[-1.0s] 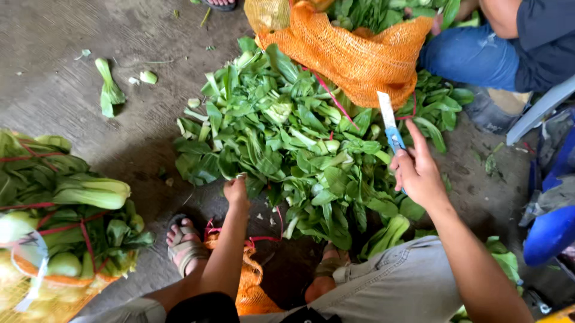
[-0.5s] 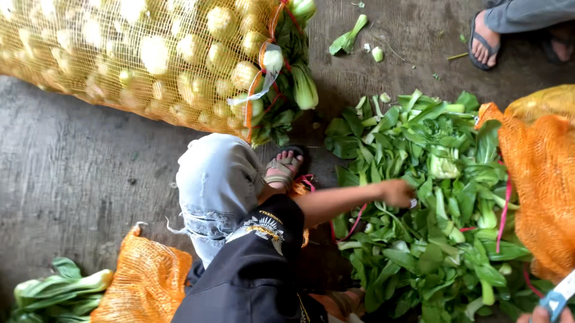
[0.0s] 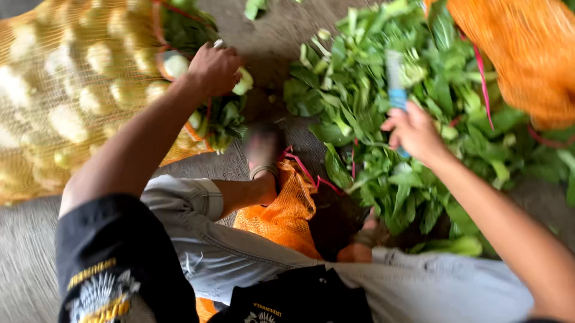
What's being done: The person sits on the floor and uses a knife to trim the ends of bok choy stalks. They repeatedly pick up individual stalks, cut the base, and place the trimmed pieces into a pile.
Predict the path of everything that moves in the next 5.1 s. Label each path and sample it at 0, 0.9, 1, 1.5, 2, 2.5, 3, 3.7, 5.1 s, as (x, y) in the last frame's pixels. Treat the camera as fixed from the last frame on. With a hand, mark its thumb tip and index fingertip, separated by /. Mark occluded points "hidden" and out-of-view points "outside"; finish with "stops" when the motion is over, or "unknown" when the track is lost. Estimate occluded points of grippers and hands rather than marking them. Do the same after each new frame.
knife with blue handle: (397, 94) (234, 69) (225, 78) (196, 77) (229, 81) (237, 102) (211, 110) (191, 82) (247, 81)
left hand: (239, 78)/(237, 68) (200, 62)/(198, 66) (194, 67)/(195, 71) (185, 91)/(187, 86) (117, 49)/(119, 46) (190, 105)/(185, 86) (180, 91)/(179, 89) (185, 87)/(181, 87) (174, 97)/(172, 78)
right hand: (394, 117)/(391, 118) (236, 87)/(238, 97) (223, 94)/(227, 102) (201, 105)/(209, 108) (221, 100)/(221, 108) (234, 117)/(236, 124) (212, 126)/(215, 133) (193, 110)/(195, 119) (233, 92)/(228, 98)

